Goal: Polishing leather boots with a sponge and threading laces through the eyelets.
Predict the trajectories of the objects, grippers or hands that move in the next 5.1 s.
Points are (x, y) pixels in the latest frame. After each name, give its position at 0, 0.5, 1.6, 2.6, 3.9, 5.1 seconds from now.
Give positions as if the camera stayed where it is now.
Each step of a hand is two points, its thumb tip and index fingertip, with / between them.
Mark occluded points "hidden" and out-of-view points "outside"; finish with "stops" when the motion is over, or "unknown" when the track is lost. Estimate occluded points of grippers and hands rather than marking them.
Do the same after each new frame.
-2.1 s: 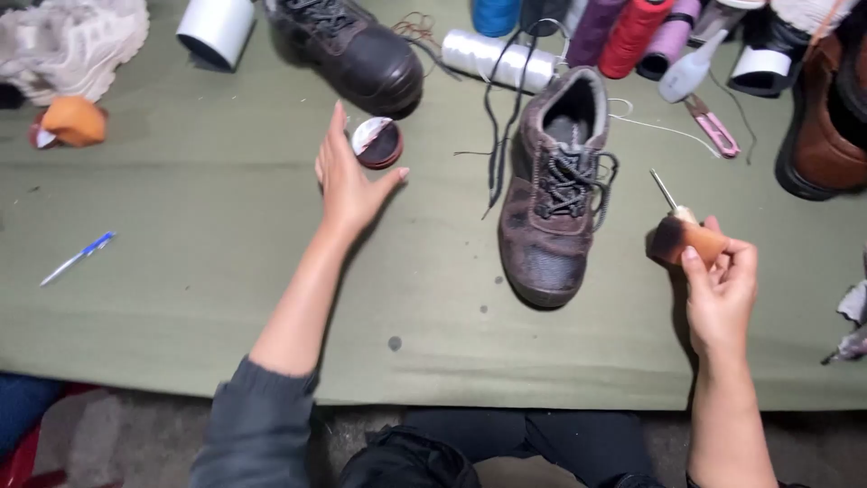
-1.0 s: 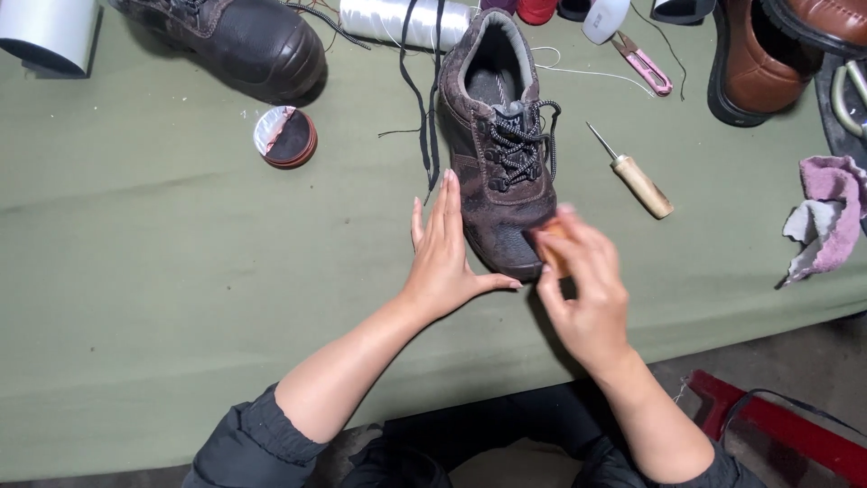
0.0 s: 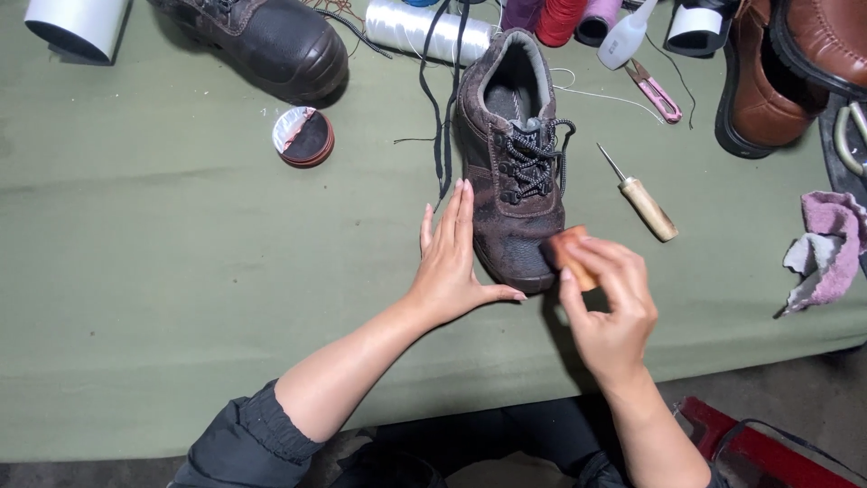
orange polish-stained sponge: (570, 256) (563, 264) (564, 264) (604, 181) stops
worn brown leather low-cut boot: (513, 163) (525, 165) (536, 166) (521, 140) (517, 177) (517, 177)
black and grey striped shoelace: (530, 163) (530, 163) (530, 163) (532, 180) (542, 169) (523, 187)
left hand: (525, 304)/(469, 184) (520, 201)/(469, 103) (565, 201)/(531, 161) (550, 182)/(545, 181) (533, 139)/(531, 167) (506, 169)/(491, 168)
right hand: (566, 267)/(570, 247) (552, 283)/(558, 262) (553, 284)/(555, 267) (605, 196)/(625, 169) (621, 159)/(594, 191) (562, 163)/(560, 167)

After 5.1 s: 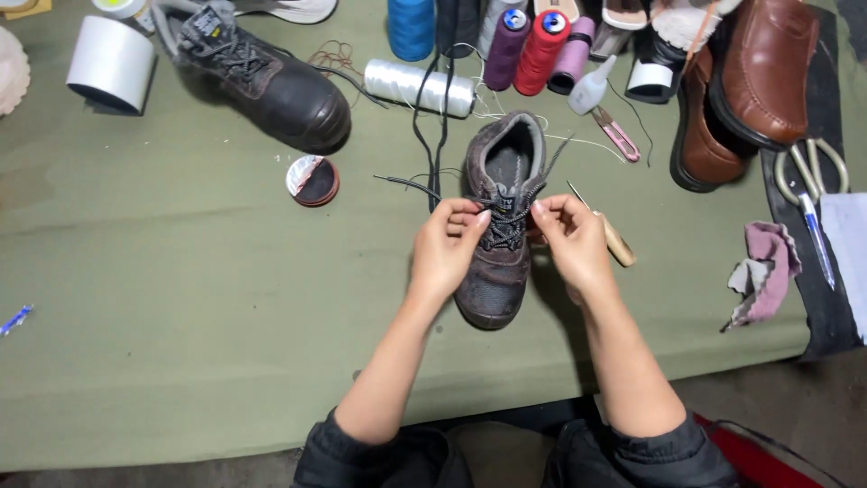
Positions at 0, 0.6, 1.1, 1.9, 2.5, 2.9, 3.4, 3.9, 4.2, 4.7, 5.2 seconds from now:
black and grey striped shoelace: (505, 220) (505, 220) (502, 235) (506, 250) (504, 237) (502, 240) (503, 241) (500, 245) (504, 248) (497, 250) (505, 251)
left hand: (487, 215)/(475, 211) (494, 223)/(483, 224) (419, 222)/(422, 239) outside/(561, 442) (502, 223)/(486, 233) (494, 229)/(485, 234) (495, 231)/(482, 237) (376, 236)/(380, 249) (167, 314)/(195, 332) (474, 281)/(463, 252) (495, 272)/(491, 270)
right hand: (535, 206)/(534, 208) (521, 223)/(532, 220) (614, 238)/(603, 263) (586, 343)/(537, 322) (513, 229)/(523, 232) (512, 234)/(526, 232) (514, 234)/(522, 234) (631, 244)/(621, 229) (848, 306)/(847, 296) (541, 361)/(511, 335) (535, 259)/(533, 249)

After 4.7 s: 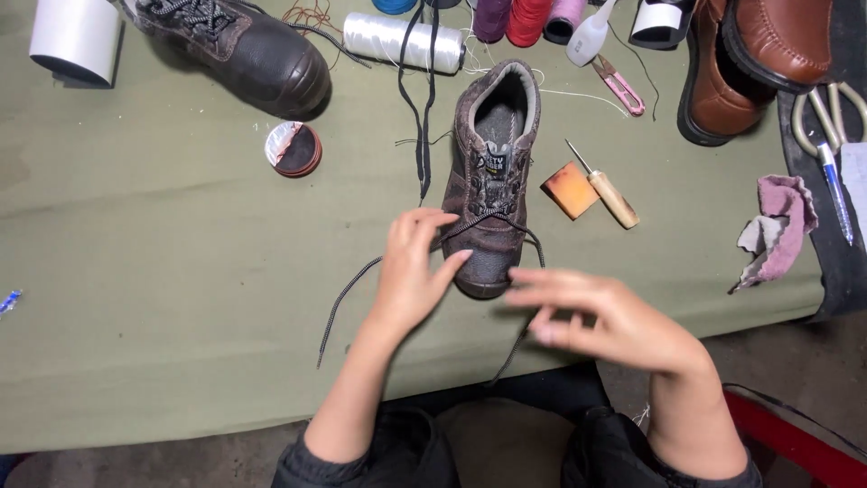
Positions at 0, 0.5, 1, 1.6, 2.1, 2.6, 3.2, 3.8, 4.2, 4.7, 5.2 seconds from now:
black and grey striped shoelace: (489, 217) (497, 215) (492, 214) (493, 207) (490, 200) (479, 182) stops
left hand: (465, 250)/(453, 220) (486, 240)/(483, 238) (492, 218)/(480, 229) (470, 219)/(470, 222) (356, 219)/(352, 204) (495, 218)/(497, 177) (495, 214)/(498, 186) (462, 134)/(475, 149) (464, 136)/(477, 148) (467, 135)/(475, 146) (471, 157)/(479, 146)
right hand: (535, 332)/(503, 305) (531, 226)/(529, 215) (496, 232)/(503, 225) (529, 239)/(524, 229) (634, 219)/(636, 203) (540, 211)/(499, 179) (520, 190)/(502, 172) (496, 174)/(509, 149) (492, 167)/(507, 152) (498, 152)/(509, 147) (472, 205)/(518, 131)

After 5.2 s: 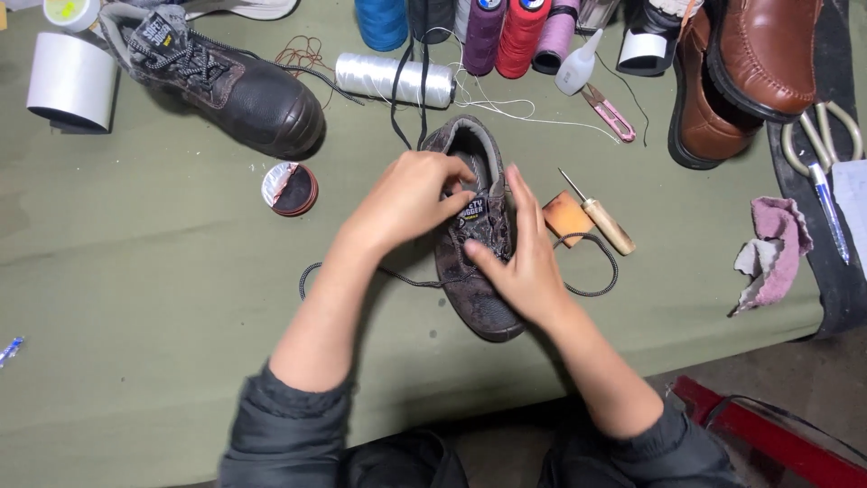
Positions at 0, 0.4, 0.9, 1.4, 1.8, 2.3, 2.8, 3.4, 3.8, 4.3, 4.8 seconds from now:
left hand: (464, 195)/(471, 184) (478, 208)/(473, 202) (481, 210)/(475, 199) (474, 194)/(473, 189) (482, 239)/(466, 206) (475, 235)/(463, 207) (484, 234)/(471, 192) (490, 250)/(476, 196) (491, 233)/(469, 217) (477, 241)/(476, 204) (465, 165)/(454, 138)
right hand: (467, 245)/(509, 172) (458, 312)/(489, 255) (462, 308)/(478, 262) (464, 308)/(483, 259) (464, 289)/(482, 243) (468, 291)/(481, 244) (485, 298)/(494, 261) (502, 293)/(501, 243) (487, 278)/(491, 248) (481, 270)/(486, 246) (516, 293)/(518, 242)

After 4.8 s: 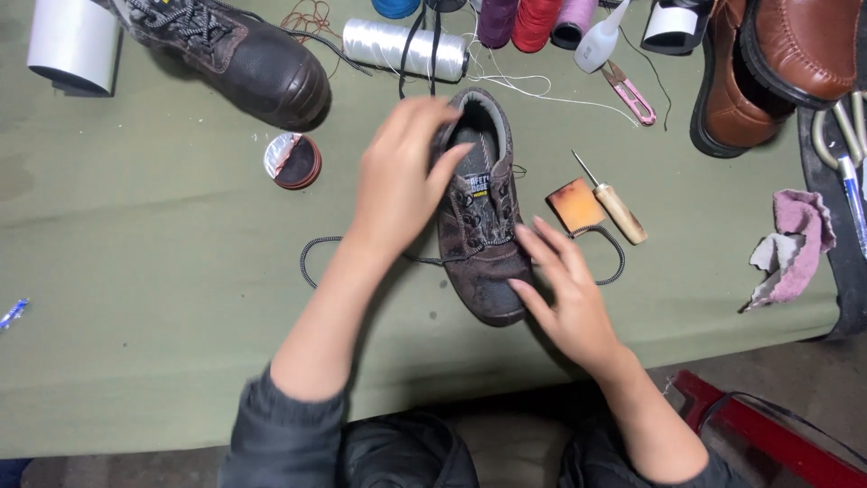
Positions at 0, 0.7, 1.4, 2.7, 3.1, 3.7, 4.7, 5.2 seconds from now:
black and grey striped shoelace: (485, 247) (489, 248) (494, 235) (489, 247) (489, 287) (491, 264) (495, 332) (490, 246)
left hand: (466, 145)/(456, 116) (443, 277)/(437, 259) (173, 349)/(167, 341) outside (529, 426)/(523, 411) (512, 387)/(501, 373) (387, 422)/(399, 420) (39, 386)/(74, 377)
right hand: (514, 281)/(518, 229) (543, 269)/(544, 257) unknown

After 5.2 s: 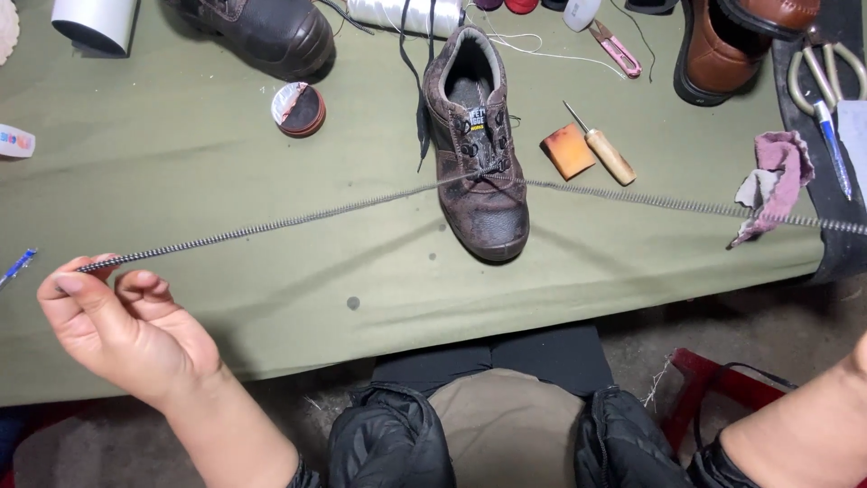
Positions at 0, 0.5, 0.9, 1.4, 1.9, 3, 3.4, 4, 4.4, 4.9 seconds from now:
black and grey striped shoelace: (485, 175) (486, 189) (483, 197) (482, 196) (484, 193) (488, 188) (486, 185) (482, 190) stops
left hand: (63, 275)/(93, 278) (193, 229)/(201, 229) (434, 199)/(433, 190) (449, 183)/(450, 181) (454, 180)/(454, 180) (465, 177)/(464, 190) (466, 176)/(468, 184) (462, 188)/(467, 190) (460, 189)/(463, 192) (463, 175)/(472, 169)

